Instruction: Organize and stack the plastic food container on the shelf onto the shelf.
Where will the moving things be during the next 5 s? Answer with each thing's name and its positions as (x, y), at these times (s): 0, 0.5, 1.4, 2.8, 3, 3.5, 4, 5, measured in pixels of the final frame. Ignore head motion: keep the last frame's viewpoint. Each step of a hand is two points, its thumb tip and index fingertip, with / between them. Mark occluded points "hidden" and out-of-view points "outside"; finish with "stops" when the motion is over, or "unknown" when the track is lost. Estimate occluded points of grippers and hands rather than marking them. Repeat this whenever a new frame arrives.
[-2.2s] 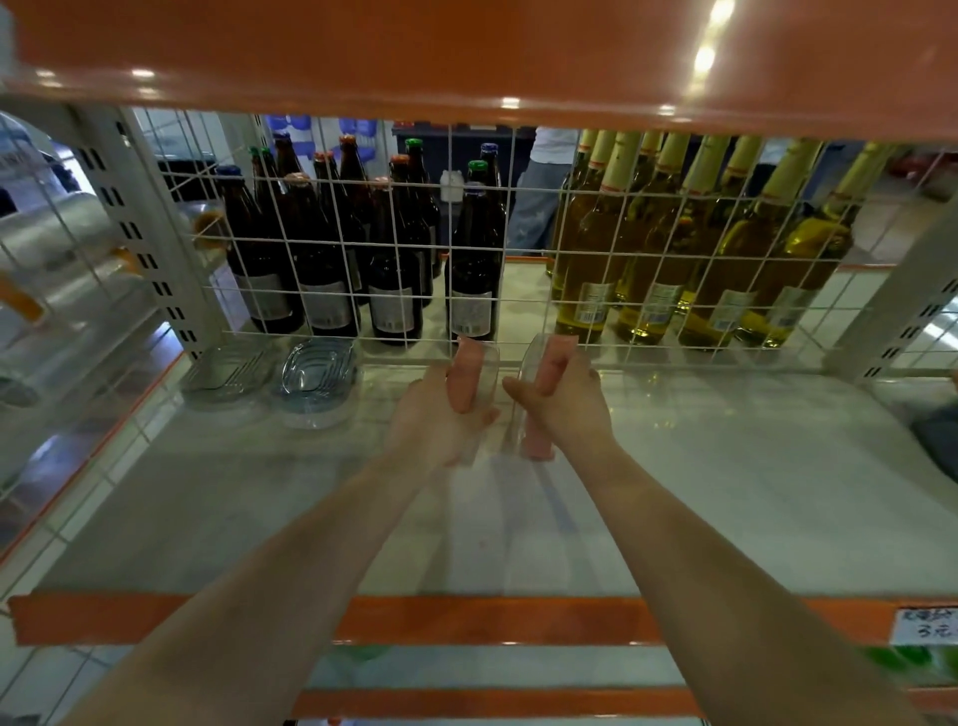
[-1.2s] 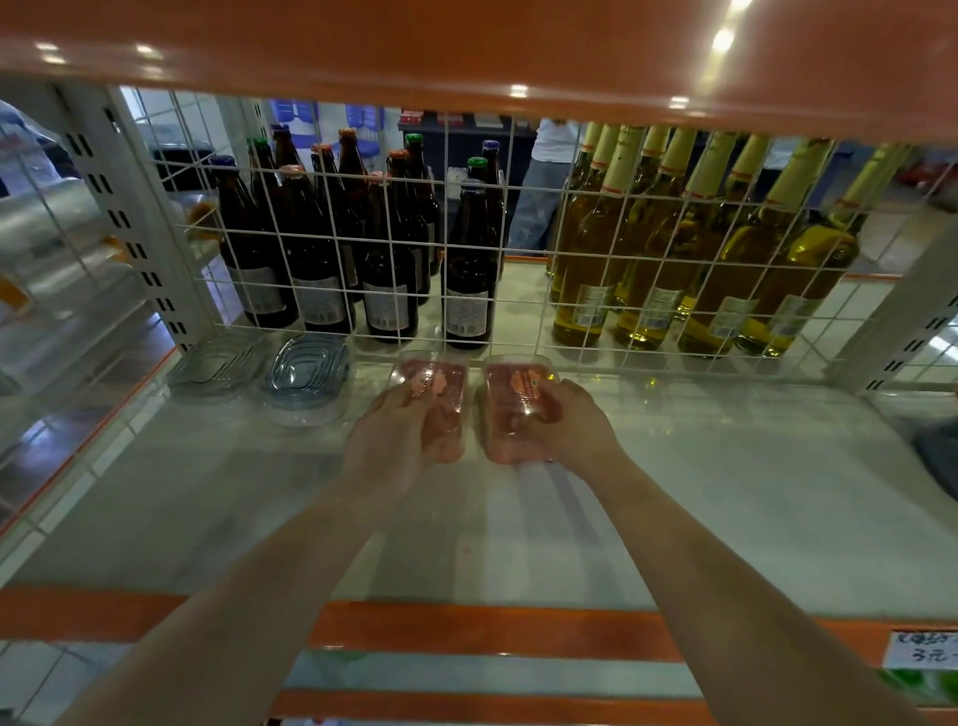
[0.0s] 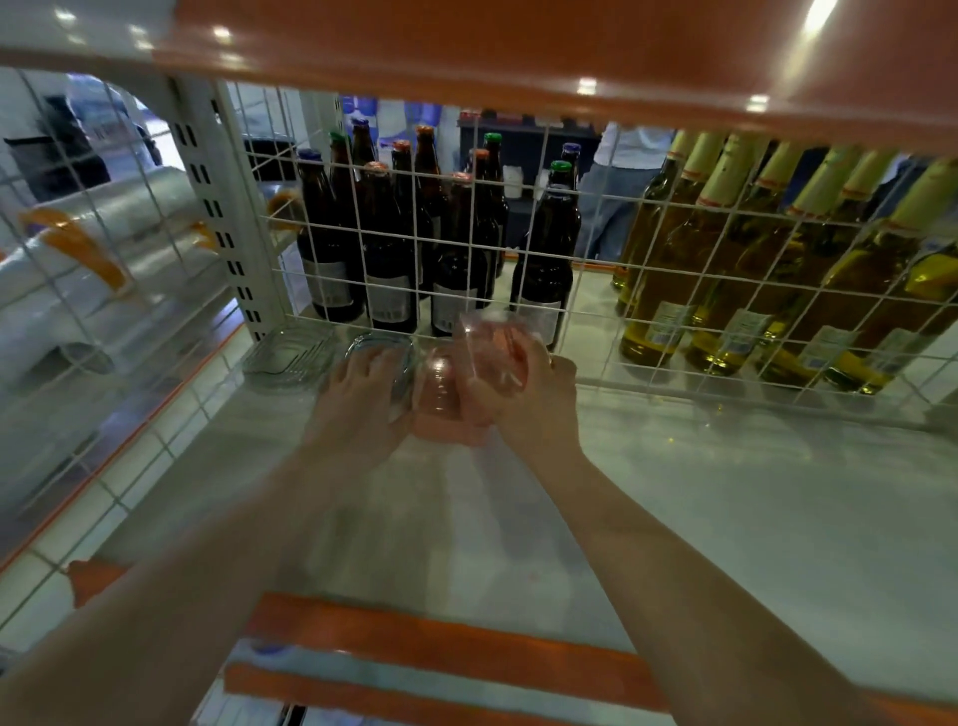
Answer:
pink container with clear lid: (495, 356) (452, 362) (456, 354) stops
left hand: (414, 397)/(395, 340) (366, 408)/(361, 356) (431, 467)/(432, 455) outside outside outside outside outside
right hand: (462, 375)/(507, 330) (430, 381)/(470, 318) (514, 416)/(556, 359) outside outside outside outside outside

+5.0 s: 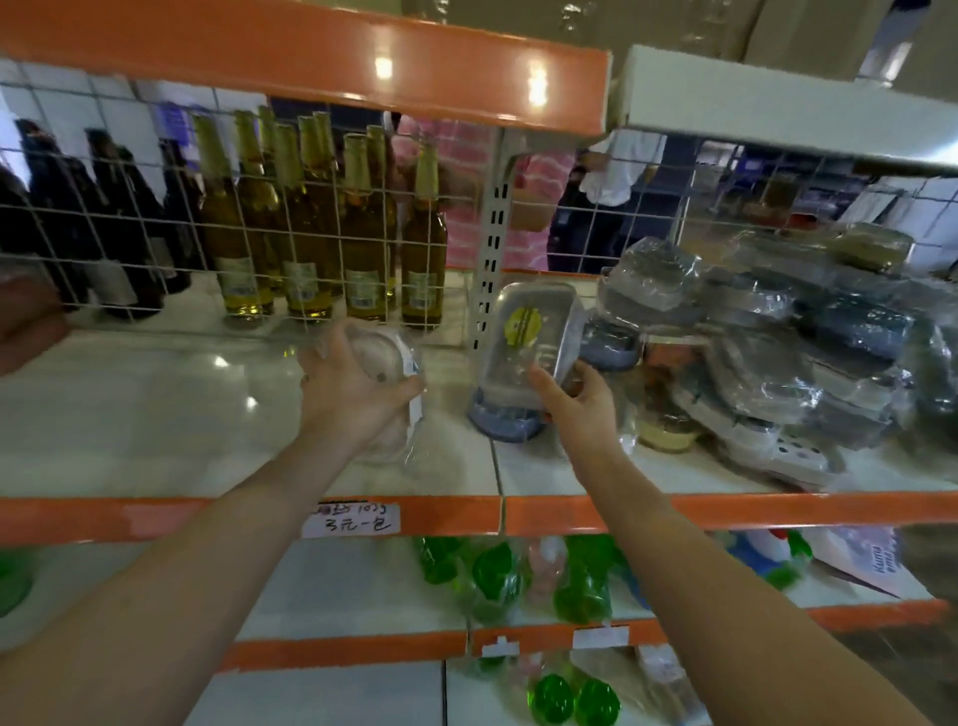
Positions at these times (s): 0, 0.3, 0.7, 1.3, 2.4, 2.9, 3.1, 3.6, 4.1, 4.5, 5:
white container with clear ribbed lid: (380, 386) (223, 371) (79, 316) (88, 370) (75, 370) outside outside outside outside outside outside
gray container with yellow sticker: (528, 341) (388, 333) (253, 360) (229, 384) (199, 377) (100, 368) (70, 388) (91, 352) (95, 345) (33, 333) (48, 338)
left hand: (421, 377)/(353, 320) (257, 348)/(187, 308) (129, 319)/(74, 265) (85, 388)/(56, 347) (90, 397)/(58, 374) outside outside outside outside outside outside
right hand: (528, 367)/(545, 360) (383, 346)/(401, 361) (246, 363)/(263, 383) (204, 378)/(259, 368) (134, 391)/(236, 347) (11, 393)/(134, 348) outside/(84, 356) (40, 364)/(88, 325) (49, 361)/(81, 313) outside/(0, 276) outside

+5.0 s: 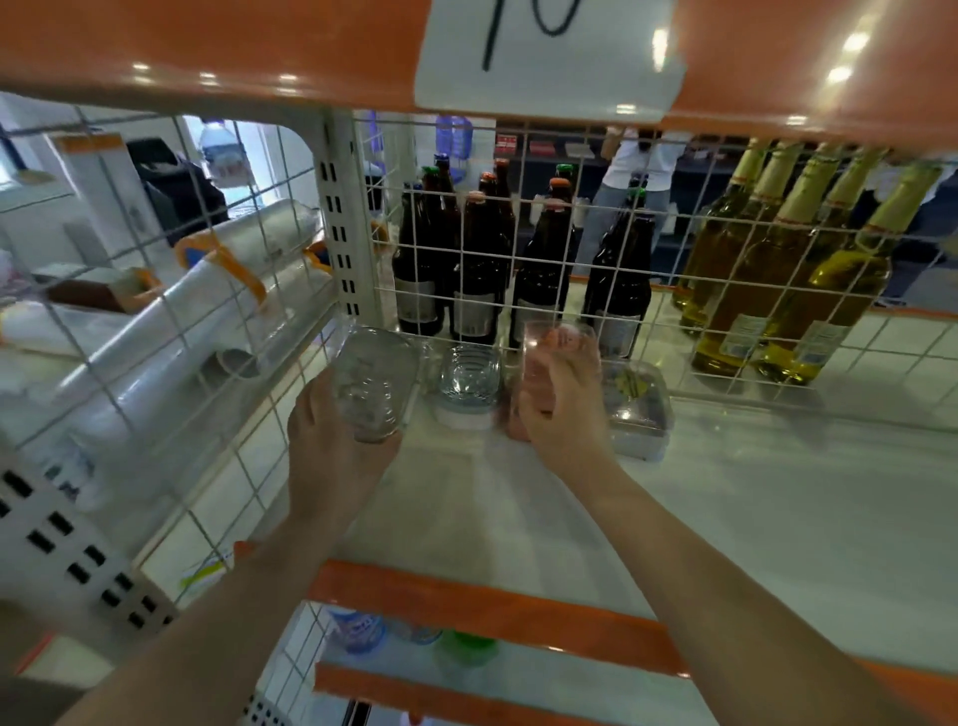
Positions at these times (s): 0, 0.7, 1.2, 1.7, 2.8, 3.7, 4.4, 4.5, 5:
white container with clear ribbed lid: (374, 385) (389, 411) (428, 443) (422, 390) (406, 350) (392, 341) stops
left hand: (403, 439)/(334, 366) (403, 454)/(356, 393) (420, 507)/(401, 397) (383, 393)/(381, 414) (368, 326)/(358, 332) (414, 360)/(374, 331) (462, 409)/(453, 399) (485, 422)/(481, 406) (731, 549)/(729, 541)
right hand: (522, 393)/(525, 355) (473, 384)/(477, 344) (443, 381)/(447, 350) (458, 376)/(477, 369) (502, 395)/(511, 345) (511, 419)/(517, 377) (546, 422)/(551, 365) (572, 420)/(581, 359) (912, 572)/(950, 488)

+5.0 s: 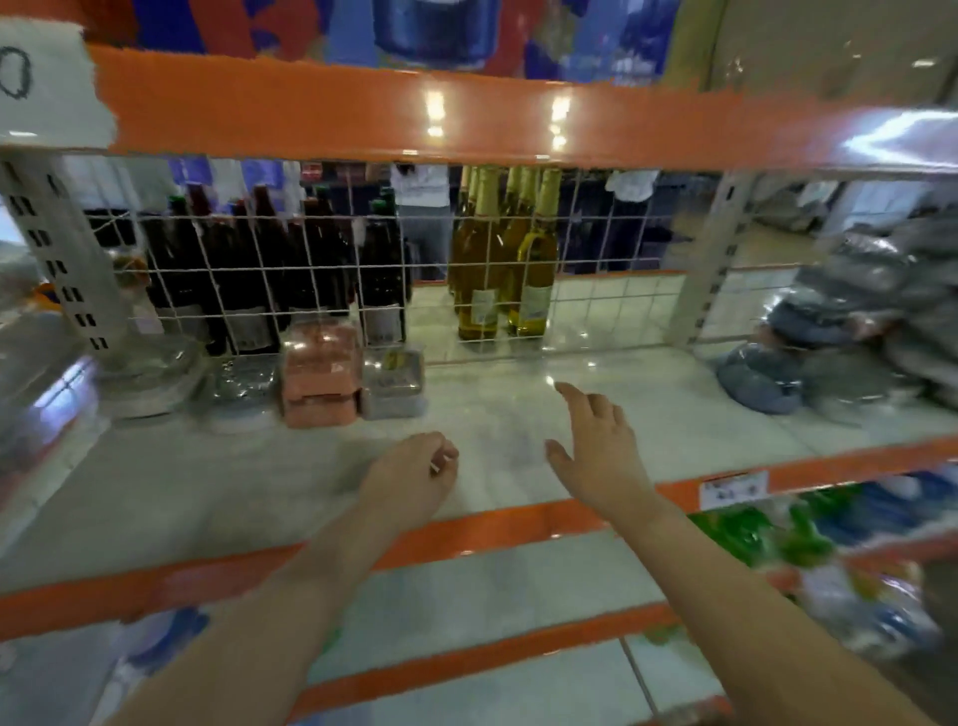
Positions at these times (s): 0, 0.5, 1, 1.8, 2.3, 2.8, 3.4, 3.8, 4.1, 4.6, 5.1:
blue oval container: (762, 377) (762, 377) (762, 377) (770, 375) (766, 378) (762, 385) (729, 370) (620, 374) (508, 389) (360, 435) (278, 417)
white container with clear ribbed lid: (858, 385) (858, 385) (858, 385) (864, 375) (853, 378) (861, 372) (838, 367) (700, 361) (593, 369) (481, 405) (424, 357)
left hand: (451, 455)/(455, 452) (750, 530)/(748, 520) (812, 430)/(805, 423) (804, 384)/(729, 361) (803, 383)/(735, 366) (804, 393)/(728, 378) (758, 390)/(696, 363) (654, 392)/(588, 365) (549, 401)/(473, 380) (400, 457)/(320, 434) (325, 437)/(234, 424)
right hand: (547, 431)/(560, 373) (909, 534)/(918, 477) (928, 464)/(942, 422) (848, 400)/(893, 365) (828, 403)/(883, 366) (842, 392)/(886, 360) (822, 396)/(848, 356) (694, 396)/(713, 346) (581, 411)/(601, 355) (460, 443)/(498, 385) (408, 400)/(443, 334)

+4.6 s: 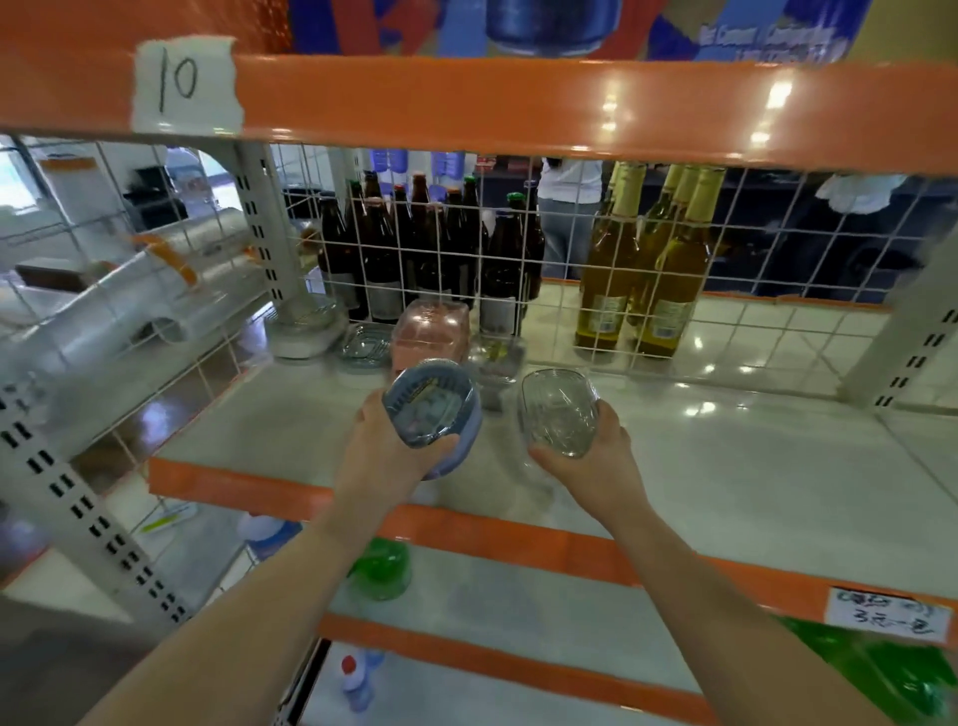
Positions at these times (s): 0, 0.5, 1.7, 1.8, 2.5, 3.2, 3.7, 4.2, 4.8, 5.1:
blue oval container: (433, 413) (369, 380) (302, 327) (306, 329) (500, 332) (586, 411) (577, 400) (565, 378) stops
white container with clear ribbed lid: (558, 413) (510, 353) (436, 323) (438, 326) (626, 361) (696, 402) (689, 405) (680, 405) (566, 419) (498, 383)
left hand: (460, 443)/(401, 404) (399, 408)/(336, 378) (298, 339)/(280, 302) (302, 343)/(284, 305) (515, 354)/(476, 301) (609, 430)/(568, 381) (593, 438)/(586, 387) (577, 402)/(577, 362) (563, 380)/(543, 371) (475, 365)/(459, 367)
right hand: (523, 446)/(585, 397) (483, 391)/(536, 333) (399, 347)/(459, 308) (400, 351)/(462, 310) (585, 386)/(660, 351) (668, 431)/(716, 395) (659, 433)/(707, 395) (649, 432)/(699, 392) (575, 473)/(595, 386) (562, 411)/(585, 372)

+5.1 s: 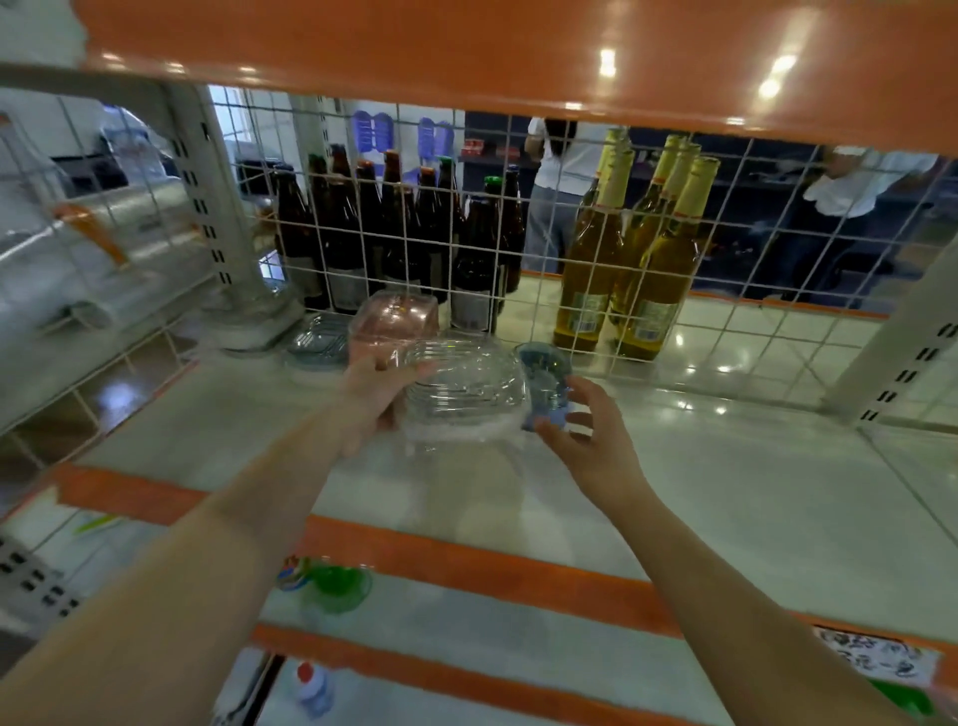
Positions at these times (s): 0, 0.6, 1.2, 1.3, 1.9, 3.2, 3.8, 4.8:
white container with clear ribbed lid: (461, 389) (257, 308) (202, 283) (211, 286) (222, 282) (220, 268) (222, 270) (199, 272)
left hand: (435, 368)/(416, 370) (250, 300)/(230, 307) (218, 274)/(168, 288) (223, 271)/(159, 286) (246, 287)/(216, 268) (262, 287)/(204, 270) (260, 286)/(204, 262) (321, 358)/(327, 356)
right hand: (530, 423)/(558, 379) (379, 358)/(390, 330) (337, 356)/(358, 321) (333, 350)/(356, 317) (325, 345)/(359, 312) (331, 343)/(362, 300) (335, 347)/(361, 299) (418, 389)/(446, 351)

